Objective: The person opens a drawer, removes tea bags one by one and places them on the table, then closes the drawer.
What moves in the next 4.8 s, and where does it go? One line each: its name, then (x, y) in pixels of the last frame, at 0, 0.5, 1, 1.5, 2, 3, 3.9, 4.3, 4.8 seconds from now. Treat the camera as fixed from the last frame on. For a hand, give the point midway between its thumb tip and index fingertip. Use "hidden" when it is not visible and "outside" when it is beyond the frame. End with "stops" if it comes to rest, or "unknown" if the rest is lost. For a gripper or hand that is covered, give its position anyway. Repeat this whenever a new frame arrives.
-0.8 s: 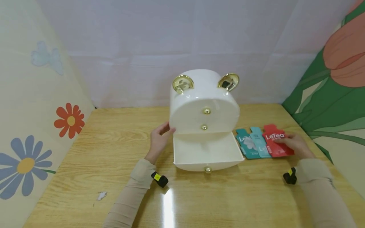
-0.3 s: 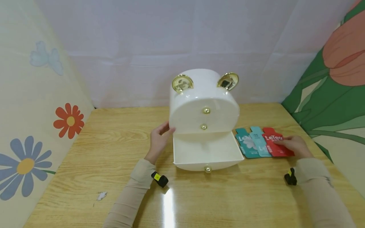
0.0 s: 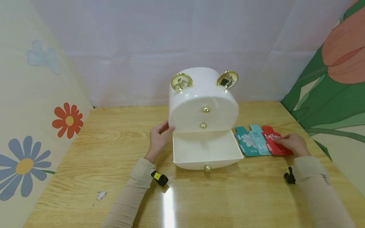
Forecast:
right hand: (288, 140) (288, 139) (286, 135) (279, 132) (267, 130) (241, 138) (213, 167) stops

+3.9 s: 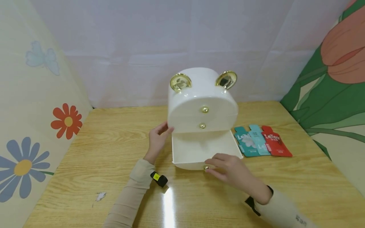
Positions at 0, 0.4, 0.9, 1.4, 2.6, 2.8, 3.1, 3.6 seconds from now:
white drawer with gold knob: (205, 150) (205, 150) (205, 150) (205, 149) (201, 139) (201, 138) stops
right hand: (213, 167) (214, 170) (214, 169) (213, 166) (209, 145) (208, 142) (208, 141) (208, 139)

